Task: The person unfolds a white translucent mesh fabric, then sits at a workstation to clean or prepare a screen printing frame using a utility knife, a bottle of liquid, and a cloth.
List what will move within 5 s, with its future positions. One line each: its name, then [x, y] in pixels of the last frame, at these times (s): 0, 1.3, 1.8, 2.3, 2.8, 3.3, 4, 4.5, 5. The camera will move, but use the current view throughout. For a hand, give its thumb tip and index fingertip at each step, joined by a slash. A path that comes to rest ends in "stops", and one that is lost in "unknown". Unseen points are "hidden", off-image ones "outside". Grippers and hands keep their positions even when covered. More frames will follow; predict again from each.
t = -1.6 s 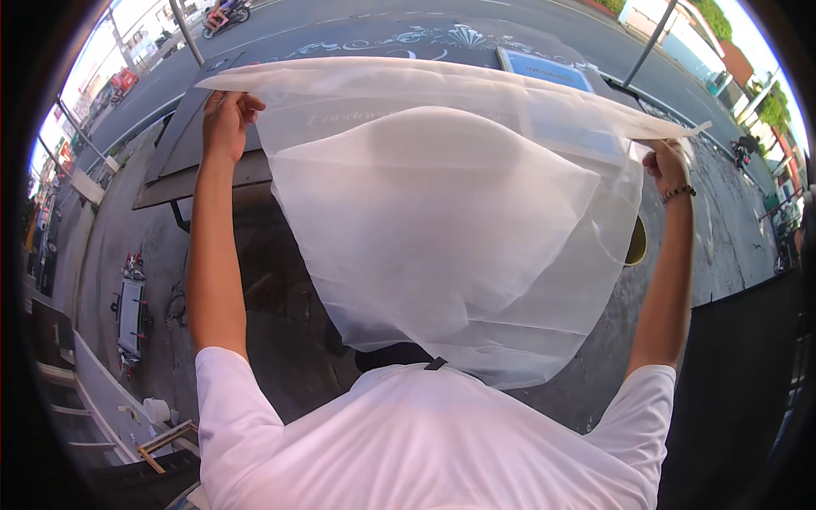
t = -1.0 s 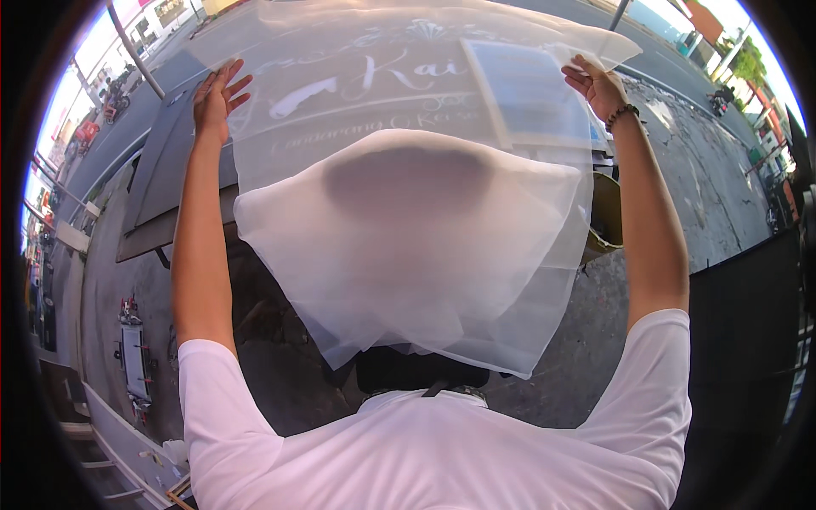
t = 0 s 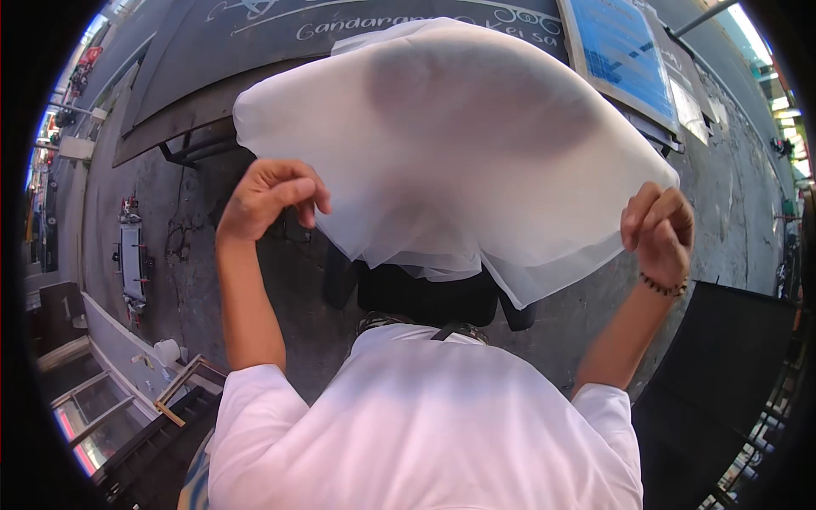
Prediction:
small white translucent mesh piece: [427, 261] [419, 351] [452, 310] [453, 371] [473, 348] [488, 308] [506, 278] [487, 278] [485, 279]
left hand: [310, 180]/[324, 189] [421, 400]/[428, 384] [354, 322]/[351, 309] [431, 374]/[442, 373] [428, 368]/[412, 326] [407, 338]/[397, 309] [452, 317]/[436, 246] [458, 318]/[445, 245] [408, 300]/[398, 273]
right hand: [658, 214]/[640, 212] [432, 389]/[416, 353] [547, 323]/[557, 317] [458, 440]/[458, 373] [542, 367]/[546, 344] [616, 285]/[617, 251] [593, 245]/[594, 220] [574, 256]/[574, 236] [591, 285]/[593, 276]

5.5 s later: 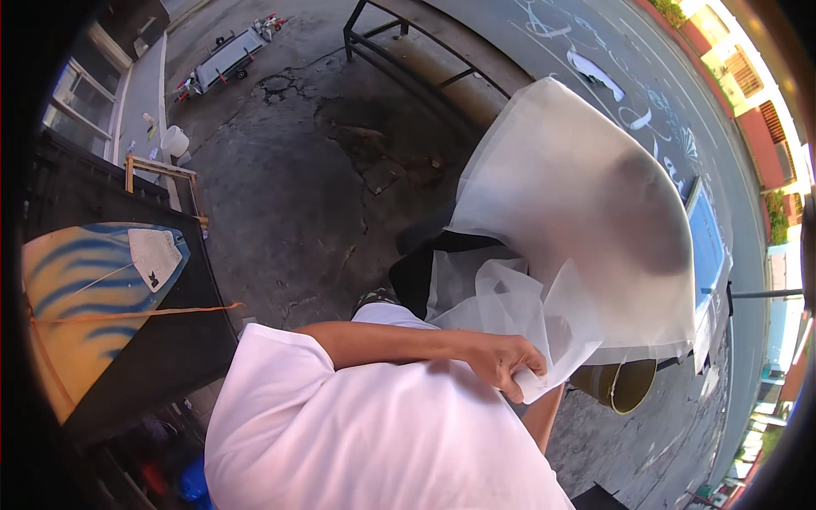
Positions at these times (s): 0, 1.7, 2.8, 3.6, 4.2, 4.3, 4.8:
small white translucent mesh piece: [523, 321] [487, 195] [415, 217] [438, 230] [442, 223] [446, 222] [450, 236]
left hand: [517, 397]/[531, 384] [504, 232]/[508, 227] [420, 233]/[426, 234] [449, 239]/[454, 236] [429, 223]/[417, 211] [432, 212]/[416, 198] [455, 240]/[465, 221]
right hand: [538, 351]/[537, 343] [541, 294]/[555, 271] [462, 227]/[460, 217] [485, 213]/[502, 216] [490, 229]/[507, 233] [485, 231]/[500, 232] [463, 239]/[471, 235]

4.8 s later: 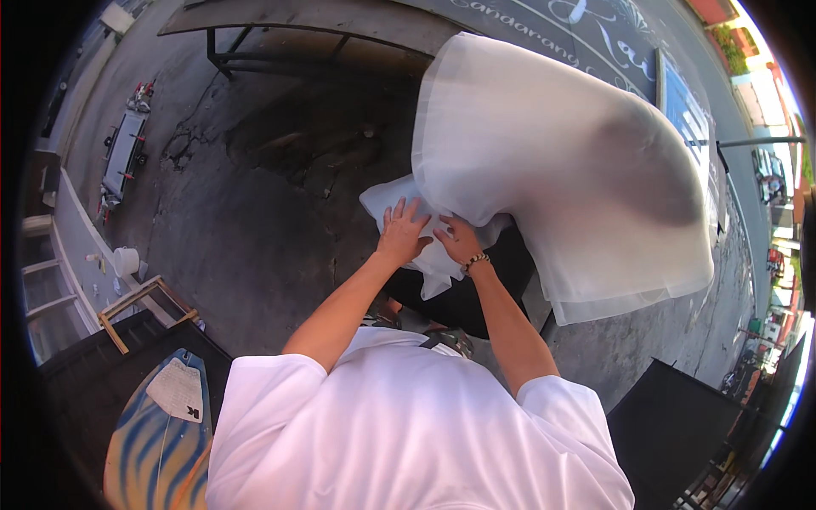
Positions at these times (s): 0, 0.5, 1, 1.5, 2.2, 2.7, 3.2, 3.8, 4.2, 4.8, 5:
large white translucent mesh sheet: [567, 172] [567, 172] [580, 182] [584, 185] [576, 191] [579, 195] [579, 194] [588, 203] [588, 203] [589, 202] [581, 193]
left hand: [429, 241]/[429, 216] [409, 179]/[393, 155] [478, 91]/[440, 60] [430, 85]/[400, 81] [430, 80]/[417, 70] [429, 70]/[416, 65] [410, 50]/[399, 49] [592, 117]/[610, 81] [616, 129]/[641, 105] [523, 27]/outside [451, 24]/[422, 40]
right hand: [435, 231]/[441, 219] [622, 309]/[614, 310] [671, 280]/[646, 262] [677, 281]/[667, 262] [688, 267]/[684, 255] [694, 272]/[690, 262] [695, 272]/[690, 264] [696, 270]/[691, 262] [693, 268]/[694, 261] [691, 275]/[699, 264] [694, 275]/[699, 260]

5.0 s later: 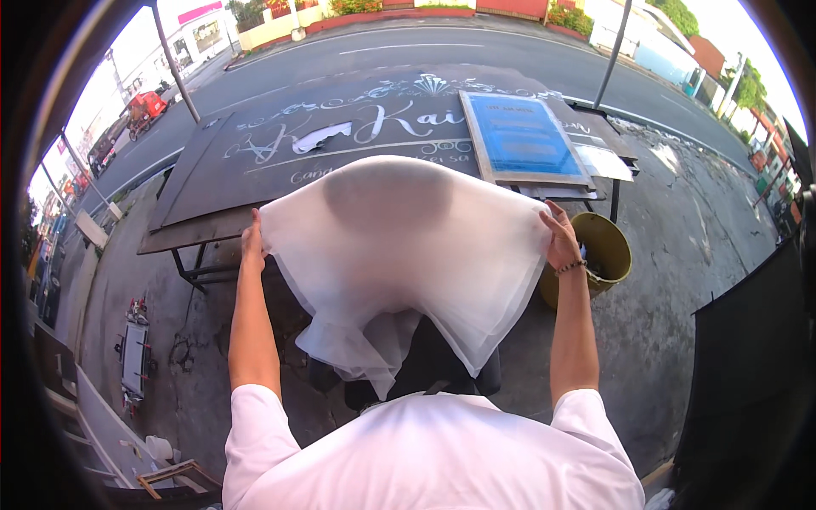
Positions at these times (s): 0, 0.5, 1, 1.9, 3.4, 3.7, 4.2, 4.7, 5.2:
large white translucent mesh sheet: [405, 249] [392, 248] [394, 243] [408, 229] [392, 232] [393, 234] [401, 246] [389, 239] [391, 240]
left hand: [257, 208]/[264, 222] [246, 215]/[280, 224] [266, 207]/[269, 202] [269, 151]/[271, 142] [258, 163]/[255, 149] [262, 170]/[261, 162] [254, 179]/[248, 179] [220, 168]/[221, 173] [236, 186]/[230, 175]
right hand: [542, 216]/[547, 201] [539, 216]/[542, 192] [535, 205]/[534, 190] [594, 173]/[592, 159] [565, 177]/[565, 166] [559, 182]/[560, 173] [549, 197]/[549, 190] [546, 195]/[543, 190] [540, 197]/[538, 188]

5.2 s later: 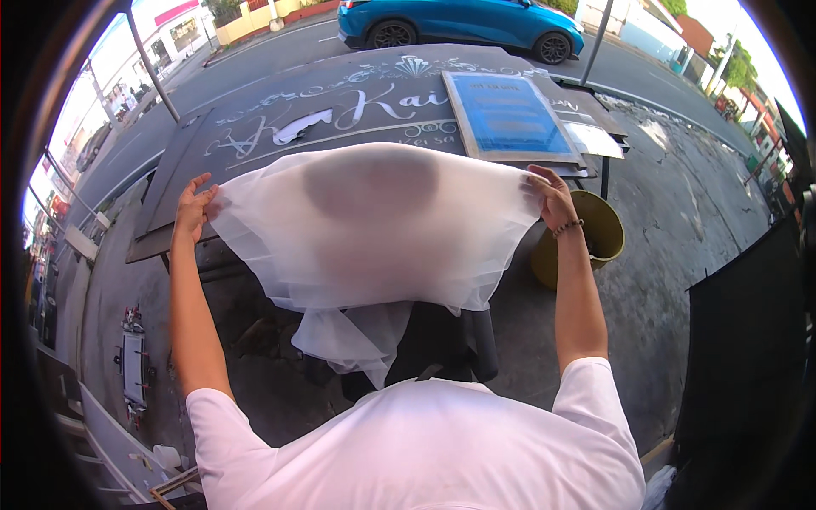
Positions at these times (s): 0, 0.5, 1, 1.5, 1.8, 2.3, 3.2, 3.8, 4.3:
large white translucent mesh sheet: [377, 229] [375, 229] [386, 226] [386, 225] [387, 232] [387, 230] [370, 217] [383, 443] [431, 416]
left hand: [216, 186]/[210, 176] [225, 183]/[221, 174] [232, 182]/[233, 194] [249, 183]/[244, 169] [258, 189]/[258, 179] [265, 201]/[263, 184] [176, 223]/[177, 219] [175, 470]/[165, 459] [350, 326]/[367, 319]
right hand: [531, 178]/[529, 168] [527, 179]/[530, 166] [536, 178]/[538, 161] [540, 172]/[541, 161] [539, 171]/[539, 160] [534, 187]/[536, 168] [596, 170]/[604, 171] [696, 352]/[701, 353] [389, 320]/[378, 302]

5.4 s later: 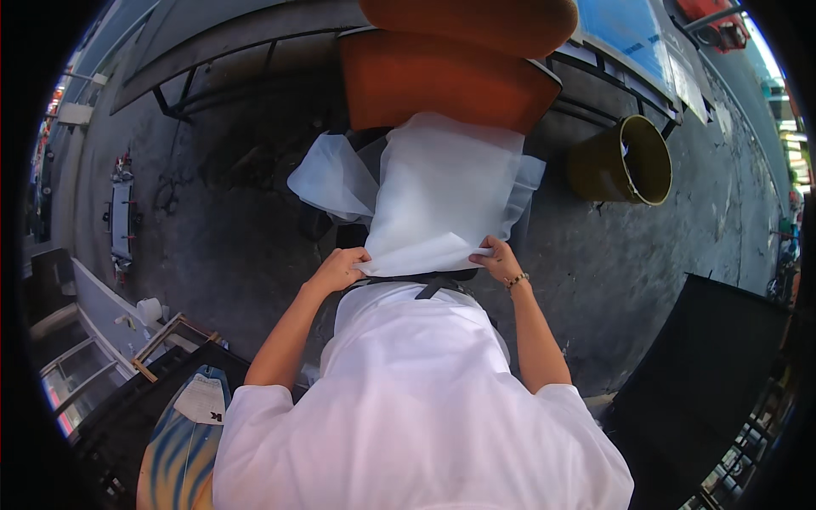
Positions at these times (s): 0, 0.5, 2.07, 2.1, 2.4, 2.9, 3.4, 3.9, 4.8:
large white translucent mesh sheet: [446, 198] [432, 195] [418, 176] [418, 176] [418, 176] [418, 176] [424, 187] [430, 174] [431, 172]
small white translucent mesh piece: [337, 178] [337, 178] [330, 176] [330, 177] [335, 175] [339, 183] [329, 199] [329, 199] [344, 190]
left hand: [361, 273]/[366, 261] [385, 177]/[382, 163] [335, 222]/[332, 215] [333, 222]/[329, 215] [343, 207]/[341, 203] [365, 244]/[349, 251] [386, 209]/[387, 224] [407, 201]/[402, 208] [345, 132]/[332, 107]
right hand: [471, 258]/[481, 253] [481, 180]/[502, 170] [399, 213]/[404, 179] [400, 214]/[403, 179] [417, 203]/[408, 177] [416, 206]/[405, 180] [439, 225]/[433, 235] [462, 200]/[461, 199] [396, 210]/[403, 186]

